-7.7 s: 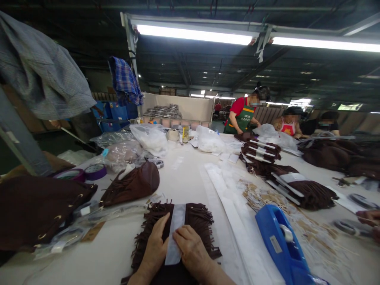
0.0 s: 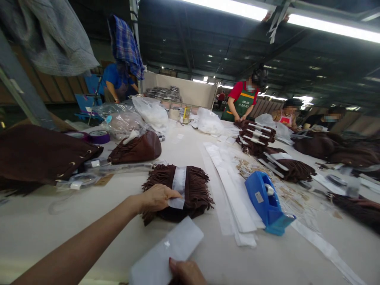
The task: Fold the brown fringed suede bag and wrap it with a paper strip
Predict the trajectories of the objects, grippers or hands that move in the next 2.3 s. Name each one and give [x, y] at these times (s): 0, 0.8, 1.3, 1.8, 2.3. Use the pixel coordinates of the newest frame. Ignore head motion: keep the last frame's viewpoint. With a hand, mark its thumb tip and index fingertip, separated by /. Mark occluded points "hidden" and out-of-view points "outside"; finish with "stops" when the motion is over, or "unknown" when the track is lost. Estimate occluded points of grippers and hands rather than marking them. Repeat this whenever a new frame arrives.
white rectangular padding sheet: [168, 253] [193, 215] stops
left hand: [171, 201]/[182, 202] [164, 210]/[183, 205] [164, 212]/[184, 206] [166, 214]/[184, 209] [167, 213]/[185, 206]
right hand: [169, 258]/[166, 265] [170, 209]/[164, 213] [209, 212]/[207, 209] [206, 206]/[205, 200] [208, 204]/[209, 201]

